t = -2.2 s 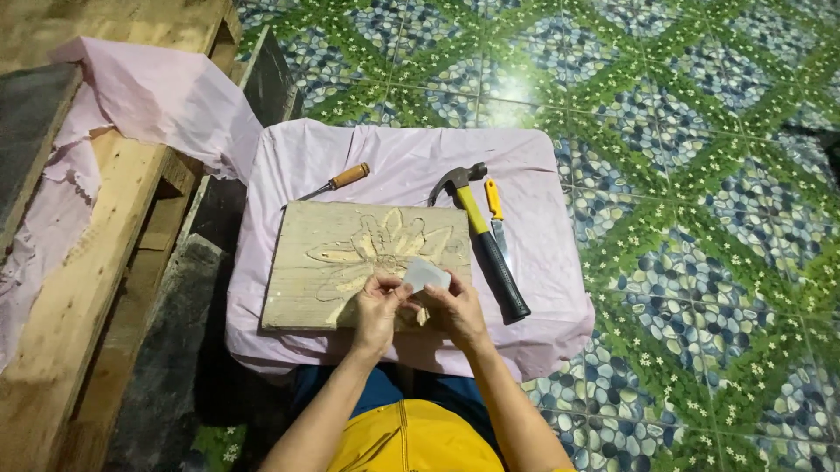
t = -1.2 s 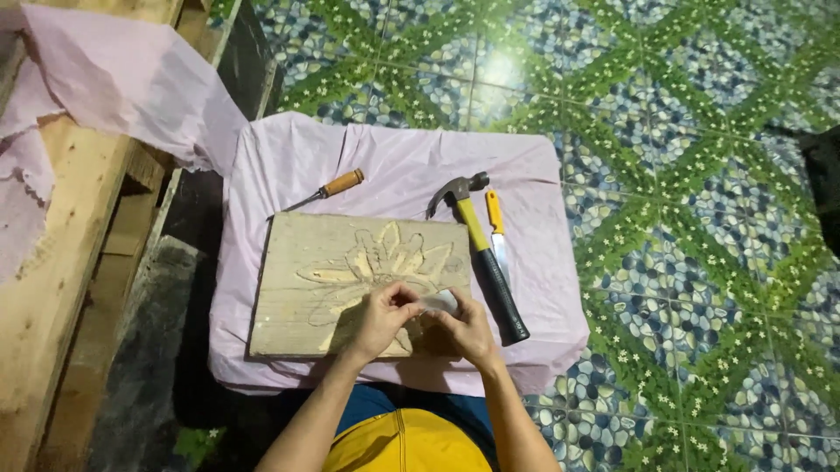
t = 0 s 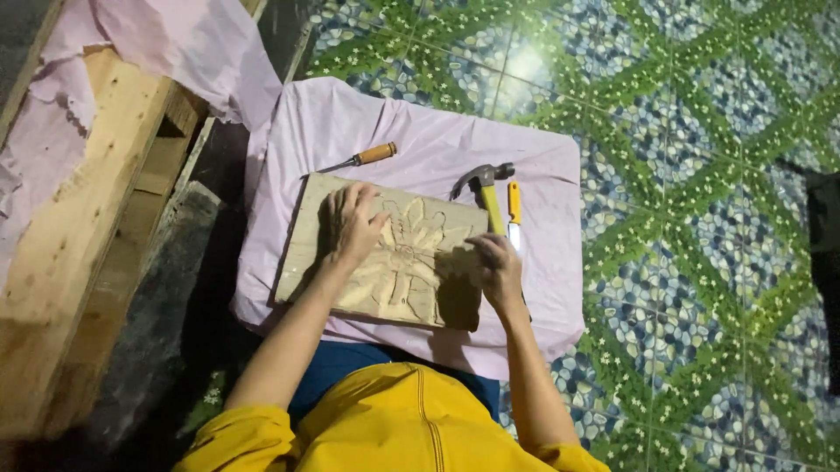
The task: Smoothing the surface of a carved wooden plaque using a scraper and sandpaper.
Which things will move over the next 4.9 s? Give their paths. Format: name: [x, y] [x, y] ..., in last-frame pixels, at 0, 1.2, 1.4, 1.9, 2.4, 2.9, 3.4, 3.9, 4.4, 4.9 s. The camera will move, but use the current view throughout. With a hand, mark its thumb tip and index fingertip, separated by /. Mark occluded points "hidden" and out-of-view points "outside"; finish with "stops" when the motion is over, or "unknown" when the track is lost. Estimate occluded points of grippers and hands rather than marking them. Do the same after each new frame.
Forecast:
small blue-gray piece of sandpaper: [475, 248] [442, 234] [429, 245] [430, 244] [455, 232] [445, 237] [432, 233] [421, 243] [423, 237] [460, 229]
right hand: [483, 257]/[467, 240] [449, 239]/[443, 237] [438, 245]/[432, 247] [439, 247]/[432, 247] [458, 234]/[458, 228] [452, 235]/[445, 234] [432, 236]/[430, 231] [426, 245]/[424, 242] [437, 235]/[428, 235] [465, 237]/[457, 223]

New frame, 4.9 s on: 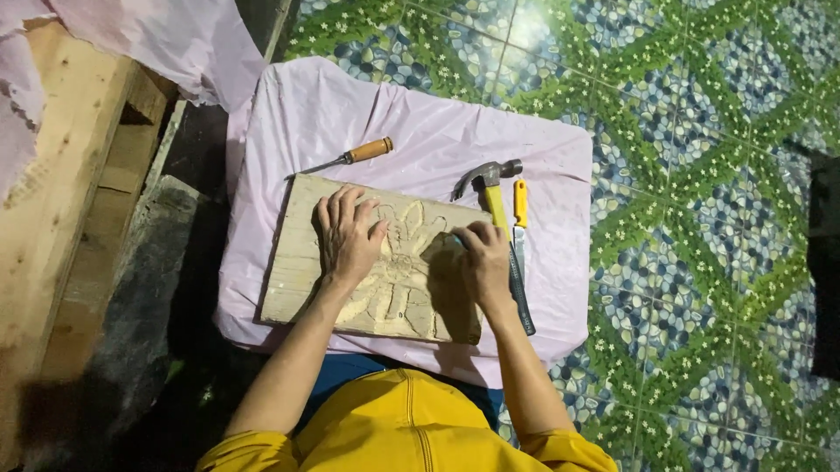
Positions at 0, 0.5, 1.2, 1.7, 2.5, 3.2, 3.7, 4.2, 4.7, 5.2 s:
small blue-gray piece of sandpaper: [459, 241] [449, 255] [437, 259] [494, 240] [472, 257] [452, 272] [453, 278] [454, 283] [446, 297] [438, 294]
right hand: [465, 250]/[456, 236] [459, 254]/[447, 246] [453, 250]/[438, 253] [495, 243]/[491, 233] [501, 238]/[496, 236] [467, 279]/[455, 276] [482, 269]/[470, 266] [465, 281]/[452, 274] [450, 301]/[448, 296] [443, 293]/[435, 290]

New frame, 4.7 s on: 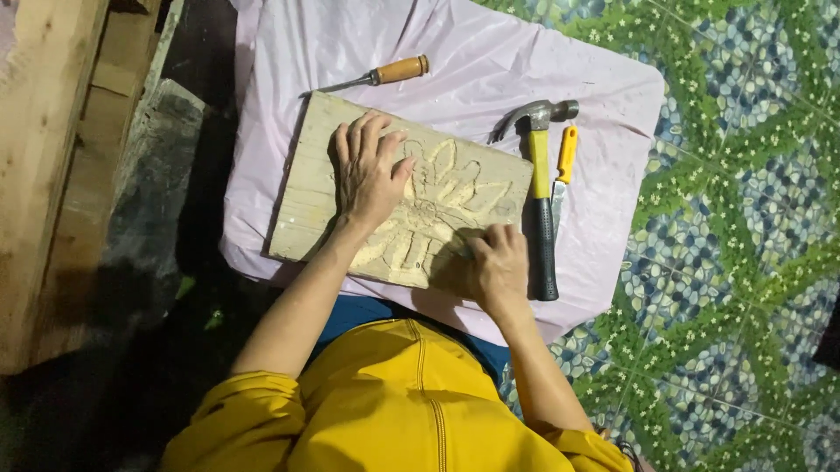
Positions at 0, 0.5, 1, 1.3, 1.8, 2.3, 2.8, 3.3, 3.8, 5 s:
small blue-gray piece of sandpaper: [469, 250] [461, 247] [434, 231] [432, 236] [451, 223] [463, 206] [480, 199] [471, 200] [470, 203] [459, 191]
right hand: [473, 255]/[471, 249] [467, 247]/[458, 242] [447, 229]/[434, 218] [429, 233]/[426, 231] [456, 221]/[450, 218] [471, 208]/[467, 200] [489, 198]/[483, 194] [480, 197]/[474, 195] [479, 202]/[473, 197] [466, 181]/[463, 185]

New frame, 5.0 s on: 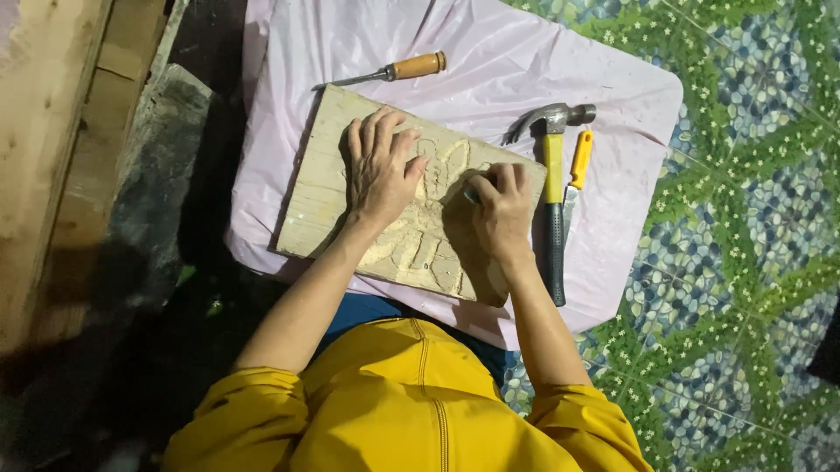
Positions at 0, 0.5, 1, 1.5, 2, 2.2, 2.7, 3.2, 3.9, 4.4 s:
small blue-gray piece of sandpaper: [471, 194] [476, 192] [478, 209] [482, 192] [453, 195] [467, 185] [459, 203] [465, 213] [617, 186] [608, 170]
right hand: [480, 184]/[475, 187] [479, 191]/[479, 190] [484, 202]/[482, 203] [480, 192]/[483, 185] [458, 192]/[454, 187] [462, 185]/[468, 179] [467, 207]/[461, 195] [470, 209]/[465, 208] [616, 203]/[623, 193] [577, 179]/[623, 167]

